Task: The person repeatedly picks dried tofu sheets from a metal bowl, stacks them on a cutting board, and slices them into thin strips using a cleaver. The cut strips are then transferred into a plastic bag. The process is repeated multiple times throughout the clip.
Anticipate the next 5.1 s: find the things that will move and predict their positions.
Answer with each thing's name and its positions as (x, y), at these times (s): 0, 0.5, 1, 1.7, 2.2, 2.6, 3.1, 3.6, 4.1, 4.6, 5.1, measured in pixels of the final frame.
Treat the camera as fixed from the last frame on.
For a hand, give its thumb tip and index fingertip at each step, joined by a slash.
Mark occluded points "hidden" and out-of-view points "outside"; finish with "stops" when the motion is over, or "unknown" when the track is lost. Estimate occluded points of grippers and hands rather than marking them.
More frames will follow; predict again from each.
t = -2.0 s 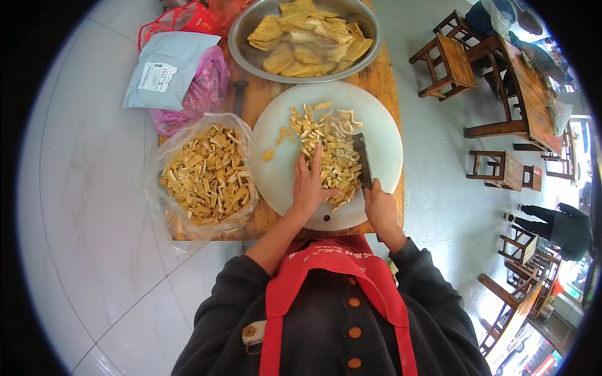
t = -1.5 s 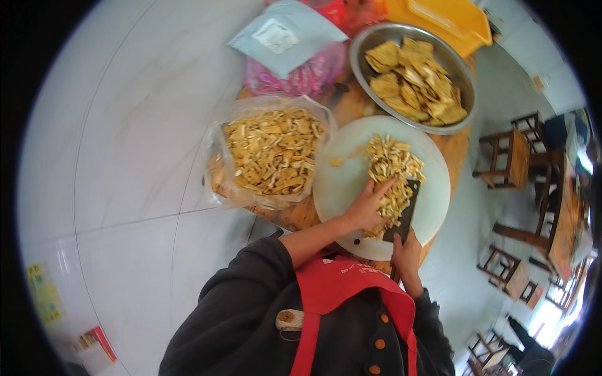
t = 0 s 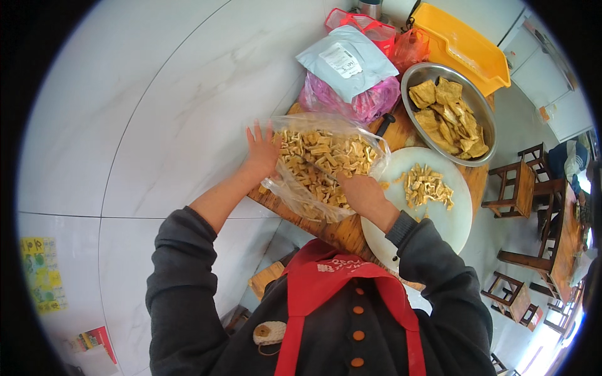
cleaver with wooden handle: (325, 172) (450, 196) (445, 197) (446, 222) (456, 228) (456, 228) (456, 228) (456, 228) (450, 226) (440, 250) (436, 237)
pile of cut tofu strips: (426, 187) (426, 187) (426, 187) (426, 187) (426, 187) (426, 187) (426, 187) (426, 187) (423, 188) (419, 204) (415, 211)
left hand: (277, 179)/(280, 136) (271, 187)/(278, 177) (295, 202)/(315, 187) (457, 226)/(464, 225) (480, 273)/(479, 268) (473, 340)/(480, 349) (475, 261)/(486, 260) (396, 270)/(412, 271) (409, 226)/(415, 221) (427, 196)/(432, 186) (404, 198)/(405, 180)
right hand: (349, 185)/(347, 177) (448, 218)/(453, 213) (446, 220)/(450, 219) (444, 238)/(451, 237) (466, 194)/(466, 192) (511, 178)/(508, 174) (505, 221)/(502, 219) (454, 254)/(461, 252) (443, 251)/(450, 247) (422, 269)/(425, 267) (422, 257)/(423, 256)

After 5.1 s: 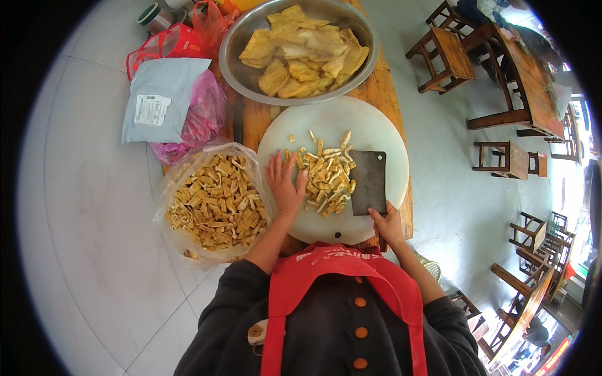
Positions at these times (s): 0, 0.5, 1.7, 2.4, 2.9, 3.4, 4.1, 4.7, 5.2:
cleaver with wooden handle: (369, 184) (367, 182) (379, 141) (357, 175) (378, 211) (359, 190) (248, 180) (354, 155) (369, 146)
pile of cut tofu strips: (326, 177) (345, 162) (329, 166) (326, 191) (342, 183) (339, 176) (219, 205) hidden hidden
left hand: (306, 172)/(295, 154) (358, 179)/(351, 159) (213, 201)/(197, 187) (318, 170)/(319, 155) (339, 188)/(341, 164) (349, 185)/(343, 161) (211, 195)/(205, 181) (273, 170)/(272, 155) (318, 93)/(310, 59)
right hand: (369, 210)/(372, 206) (360, 207)/(364, 208) (386, 168)/(391, 156) (370, 202)/(372, 197) (376, 233)/(378, 236) (354, 212)/(358, 217) (265, 204)/(271, 201) (367, 178)/(378, 167) (389, 173)/(392, 153)

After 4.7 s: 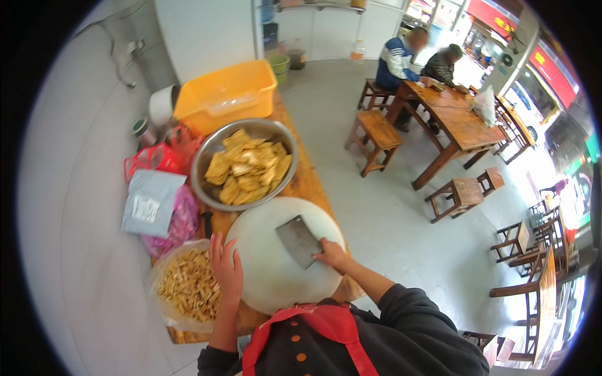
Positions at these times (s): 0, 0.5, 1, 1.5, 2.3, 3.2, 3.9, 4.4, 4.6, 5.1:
cleaver with wooden handle: (300, 242) (310, 231) (312, 226) stops
stack of dried tofu sheets: (252, 164) (252, 164) (259, 166) (260, 171) (249, 153) (273, 261) (274, 263) (280, 262) (274, 261) (284, 245)
left hand: (232, 253)/(230, 242) (258, 197)/(249, 174) (260, 192)/(261, 160) (249, 177)/(260, 159) (230, 165)/(240, 142) (268, 275)/(240, 270) (275, 272)/(264, 268) (276, 262)/(278, 258) (268, 260)/(270, 256) (277, 246)/(278, 240)
right hand: (314, 257)/(322, 246) (331, 248)/(329, 232) (317, 201)/(313, 186) (285, 168)/(269, 161) (267, 151)/(261, 143) (331, 246)/(330, 222) (273, 250)/(276, 235) (285, 245)/(292, 241) (284, 227)/(292, 214) (298, 233)/(291, 232)

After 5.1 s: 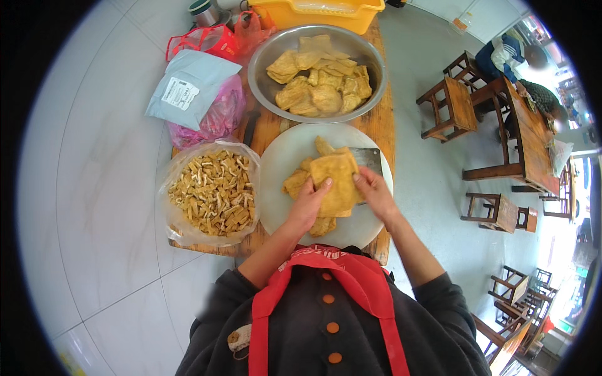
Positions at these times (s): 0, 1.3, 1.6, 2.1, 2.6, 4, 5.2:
stack of dried tofu sheets: (334, 182) (333, 192) (326, 193) (300, 211) (276, 202) (281, 209) (301, 209)
left hand: (326, 180)/(328, 173) (330, 185)/(331, 180) (322, 189)/(320, 179) (299, 208)/(298, 199) (276, 196)/(271, 187) (281, 205)/(278, 195) (297, 201)/(295, 192)
right hand: (354, 175)/(347, 170) (343, 178)/(339, 165) (334, 186)/(329, 173) (315, 206)/(305, 198) (325, 177)/(331, 165) (341, 165)/(336, 152) (317, 190)/(314, 189)

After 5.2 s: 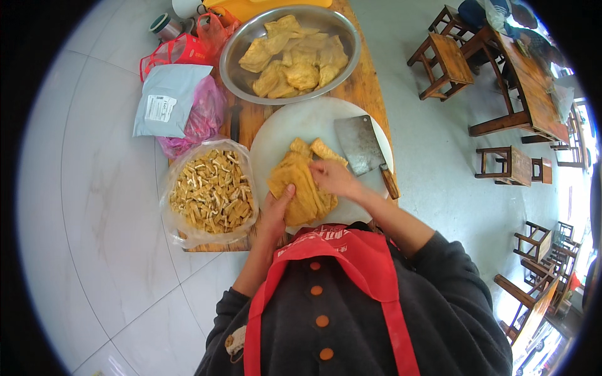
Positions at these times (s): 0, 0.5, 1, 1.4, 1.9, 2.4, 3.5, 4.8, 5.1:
stack of dried tofu sheets: (297, 191) (276, 192) (309, 179) (304, 181) (291, 176) (318, 187) (280, 173) (286, 197) (266, 195)
left hand: (289, 184)/(289, 176) (269, 186)/(267, 178) (300, 171)/(306, 161) (294, 173)/(300, 166) (285, 171)/(287, 160) (315, 187)/(315, 169) (273, 166)/(273, 158) (274, 192)/(284, 188) (255, 192)/(267, 187)
right hand: (310, 169)/(308, 169) (324, 150)/(333, 146) (320, 147)/(321, 146) (316, 148)/(320, 152) (328, 149)/(329, 147) (326, 164)/(322, 152) (301, 148)/(306, 147) (304, 175)/(306, 168) (298, 163)/(307, 155)

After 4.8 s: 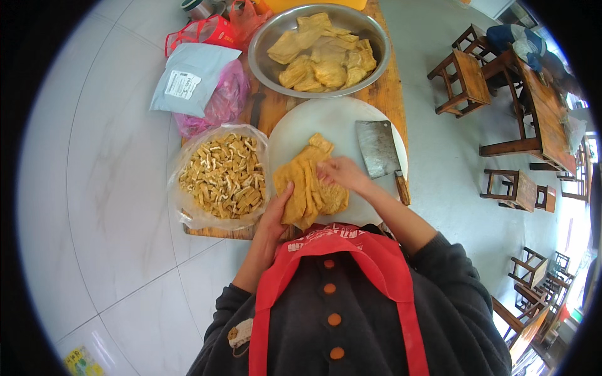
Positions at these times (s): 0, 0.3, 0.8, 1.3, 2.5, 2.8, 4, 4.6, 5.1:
stack of dried tofu sheets: (299, 191) (280, 186) (313, 178) (298, 182) (284, 186) (281, 190) (297, 163) (308, 164) (308, 163)
single dried tofu sheet: hidden hidden hidden hidden hidden hidden (366, 58) (370, 52) (364, 44)
left hand: (288, 183)/(298, 182) (269, 181)/(281, 178) (309, 168)/(304, 158) (288, 176)/(296, 170) (274, 176)/(283, 172) (266, 183)/(282, 178) (282, 156)/(294, 153) (293, 155)/(304, 156) (293, 155)/(304, 155)
right hand: (320, 171)/(322, 164) (314, 159)/(324, 152) (326, 160)/(318, 150) (316, 156)/(314, 152) (334, 171)/(344, 168) (330, 187)/(341, 176) (371, 53)/(377, 55) (372, 45)/(372, 49) (369, 36)/(367, 41)

